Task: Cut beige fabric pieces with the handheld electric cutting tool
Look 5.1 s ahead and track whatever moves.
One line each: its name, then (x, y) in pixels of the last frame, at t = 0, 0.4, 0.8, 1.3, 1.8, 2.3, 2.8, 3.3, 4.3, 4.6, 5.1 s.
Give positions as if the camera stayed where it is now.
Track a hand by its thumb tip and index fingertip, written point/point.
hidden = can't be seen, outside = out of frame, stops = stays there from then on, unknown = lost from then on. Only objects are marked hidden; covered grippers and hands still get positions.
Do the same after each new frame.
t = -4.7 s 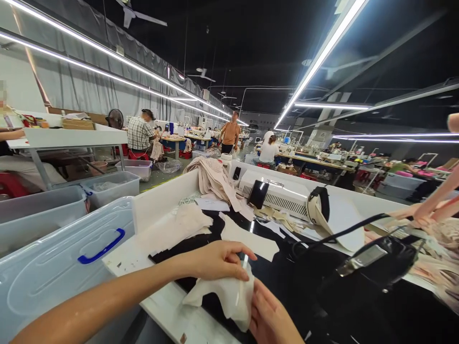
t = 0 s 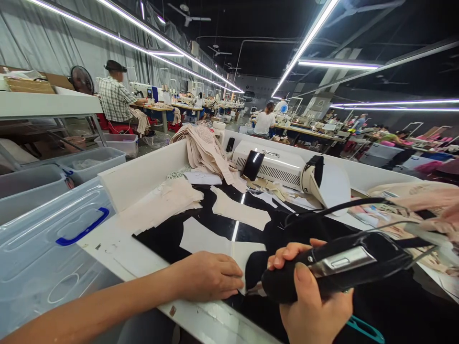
black handheld electric cutting tool: (330, 268) (332, 265) (329, 265) (327, 265) (325, 264) (356, 260) (354, 245) (349, 244) (348, 252) (354, 256) (328, 239)
beige fabric piece: (220, 248) (220, 248) (221, 248) (220, 248) (220, 248) (217, 259) (205, 250) (204, 247) (209, 251) (211, 257) (213, 258)
left hand: (239, 292)/(243, 290) (238, 292)/(243, 290) (239, 292)/(243, 290) (240, 292)/(243, 290) (238, 291)/(243, 290) (236, 309)/(239, 308) (259, 284)/(263, 277) (255, 280)/(261, 275) (250, 275)/(252, 276) (245, 271)/(249, 274) (247, 272)/(250, 274)
right hand: (293, 255)/(313, 245) (295, 252)/(316, 243) (290, 250)/(312, 244) (289, 250)/(309, 243) (290, 249)/(311, 244) (319, 242)/(340, 237) (321, 230)/(337, 228) (316, 231)/(333, 227) (314, 238)/(331, 234) (318, 241)/(339, 238) (302, 229)/(318, 226)

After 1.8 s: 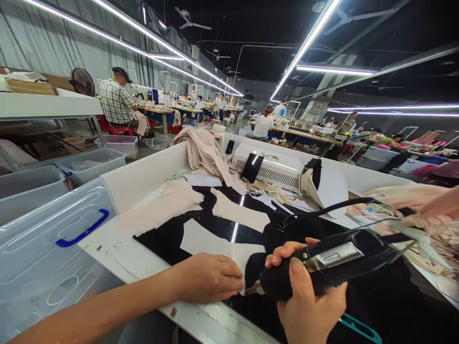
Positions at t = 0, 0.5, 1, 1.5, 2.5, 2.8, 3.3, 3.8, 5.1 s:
black handheld electric cutting tool: (323, 265) (350, 261) (346, 246) (342, 246) (342, 253) (348, 257) (325, 241) (336, 247) (339, 255)
beige fabric piece: (220, 249) (217, 261) (205, 252) (204, 249) (209, 253) (211, 259) stops
left hand: (238, 293)/(243, 291) (236, 310)/(239, 310) (259, 286)/(262, 279) (254, 282)/(260, 277) (249, 277)/(252, 278) (245, 273)/(248, 275) stops
right hand: (289, 250)/(310, 245) (317, 243)/(337, 238) (318, 231)/(334, 230) (314, 233)/(331, 229) (312, 239)/(329, 236) (316, 242)/(336, 239) (300, 230)/(316, 227) (309, 233)/(329, 230) (311, 241)/(328, 237)

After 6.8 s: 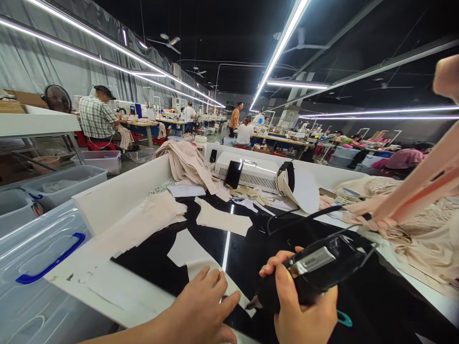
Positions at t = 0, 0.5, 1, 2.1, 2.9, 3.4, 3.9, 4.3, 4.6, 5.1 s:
black handheld electric cutting tool: (310, 270) (289, 245) (279, 240) (275, 237) (267, 229) (296, 243) (303, 254) (290, 243) (291, 247) (293, 253)
beige fabric piece: (201, 263) (203, 265) (202, 264) (202, 265) (201, 261) (206, 275) (212, 292) (207, 282) (210, 294) (209, 296)
left hand: outside/(238, 292) outside/(237, 292) outside/(237, 293) outside/(239, 297) (234, 327)/(239, 293) unknown
right hand: (279, 257)/(297, 255) (266, 237)/(282, 231) (259, 232)/(273, 227) (255, 228)/(268, 224) (250, 223)/(259, 221) (276, 235)/(287, 229) (278, 243)/(292, 237) (268, 236)/(281, 232) (266, 239)/(281, 234) (266, 244)/(283, 238)

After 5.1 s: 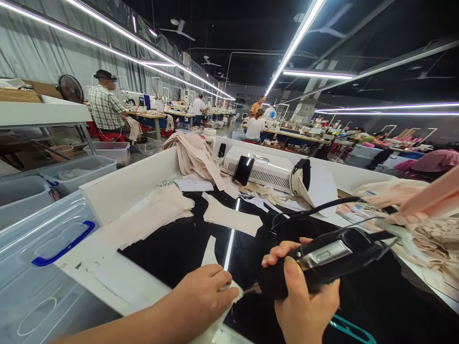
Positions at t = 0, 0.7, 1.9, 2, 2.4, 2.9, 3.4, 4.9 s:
black handheld electric cutting tool: (316, 264) (331, 290) (298, 262) (300, 264) (302, 265) (289, 251) (287, 250) (267, 239)
beige fabric piece: (215, 296) (218, 311) (219, 308) (220, 310) (218, 314) (218, 307) (218, 314) (214, 305)
left hand: (230, 292)/(237, 297) (225, 308)/(234, 311) (228, 324)/(233, 309) (229, 326)/(230, 308) (218, 324)/(223, 306) (220, 324)/(223, 307) (222, 302)/(220, 293) (209, 314)/(216, 293)
right hand: (284, 251)/(302, 245) (289, 273)/(305, 261) (264, 251)/(281, 242) (264, 253)/(281, 244) (266, 254)/(285, 244) (255, 243)/(273, 235) (254, 244)/(273, 236) (241, 229)/(260, 224)

